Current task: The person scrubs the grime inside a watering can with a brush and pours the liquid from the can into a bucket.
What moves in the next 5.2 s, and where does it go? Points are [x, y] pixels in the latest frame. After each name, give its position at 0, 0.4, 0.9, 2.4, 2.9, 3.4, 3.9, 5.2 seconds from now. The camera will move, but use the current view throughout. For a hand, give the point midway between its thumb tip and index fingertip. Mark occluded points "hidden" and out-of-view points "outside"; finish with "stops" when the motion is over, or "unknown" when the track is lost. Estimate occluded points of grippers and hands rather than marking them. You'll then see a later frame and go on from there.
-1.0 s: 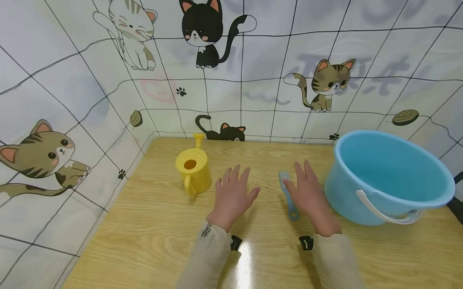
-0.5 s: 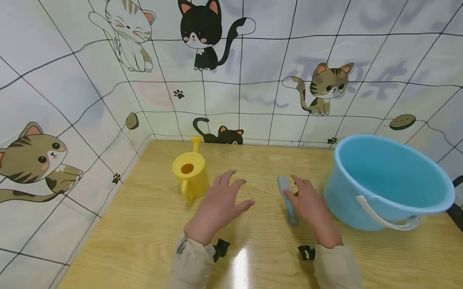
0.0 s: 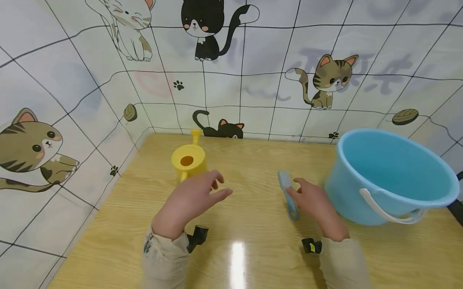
yellow watering can: [190, 164] [190, 164] [190, 164] [198, 163] [214, 163] [220, 164] [223, 162] [235, 163]
blue scrub brush: [289, 195] [289, 195] [289, 195] [289, 189] [288, 192] [289, 193] [288, 192] [287, 186]
left hand: [230, 190] [200, 185] [183, 185] [197, 183] [212, 181] [221, 183] [227, 177] [241, 184]
right hand: [292, 185] [292, 190] [294, 190] [296, 200] [296, 205] [297, 206] [297, 205] [297, 196]

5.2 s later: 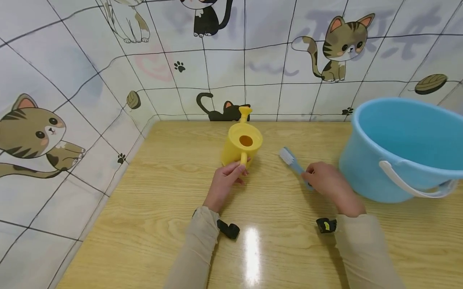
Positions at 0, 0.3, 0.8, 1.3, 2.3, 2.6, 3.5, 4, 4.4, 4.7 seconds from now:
blue scrub brush: [297, 167] [299, 162] [295, 163] [300, 150] [286, 144] [285, 148] [277, 153] [278, 151] [272, 158] [266, 161]
left hand: [248, 167] [252, 167] [254, 170] [256, 169] [257, 172] [259, 175] [259, 185] [261, 184] [261, 183] [261, 179]
right hand: [308, 177] [310, 164] [312, 169] [311, 161] [300, 148] [298, 151] [288, 156] [295, 151] [285, 167] [278, 174]

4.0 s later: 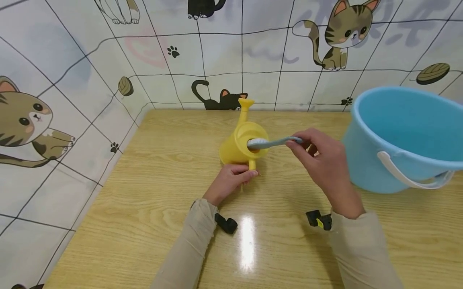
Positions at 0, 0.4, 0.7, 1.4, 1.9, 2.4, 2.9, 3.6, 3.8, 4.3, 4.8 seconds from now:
blue scrub brush: [275, 143] [269, 150] [263, 153] [257, 154] [259, 153] [254, 156] [255, 154] [262, 152] [263, 150] [266, 146] [266, 146]
right hand: [293, 143] [283, 160] [275, 167] [269, 173] [266, 165] [261, 173] [261, 168] [272, 164] [283, 159] [282, 152] [282, 149]

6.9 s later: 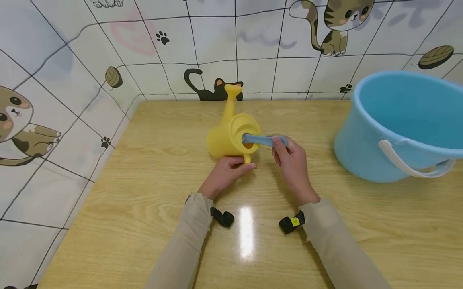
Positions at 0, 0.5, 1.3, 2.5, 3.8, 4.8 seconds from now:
blue scrub brush: [264, 140] [261, 145] [258, 147] [257, 144] [246, 149] [244, 150]
left hand: [255, 168] [254, 168] [253, 170] [252, 166] [245, 164] [244, 162]
right hand: [275, 145] [278, 152] [271, 155] [271, 153] [257, 162] [250, 165]

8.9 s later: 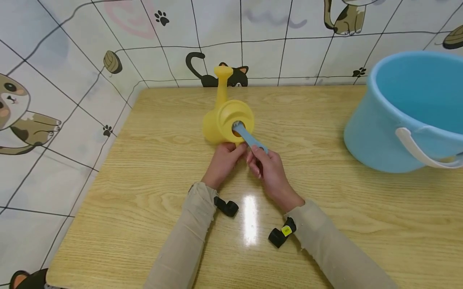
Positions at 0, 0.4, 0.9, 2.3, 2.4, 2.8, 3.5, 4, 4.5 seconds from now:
yellow watering can: [227, 123] [228, 123] [234, 126] [232, 124] [232, 124] [236, 122] [233, 119] [239, 124] [235, 119]
blue scrub brush: [250, 139] [251, 140] [253, 141] [253, 140] [253, 140] [260, 137] [262, 134] [261, 139] [258, 135]
left hand: [246, 151] [247, 152] [252, 153] [256, 153] [255, 154] [250, 155] [244, 150] [252, 157] [244, 149]
right hand: [254, 154] [254, 154] [254, 153] [258, 151] [258, 152] [264, 148] [270, 144] [264, 147] [266, 147]

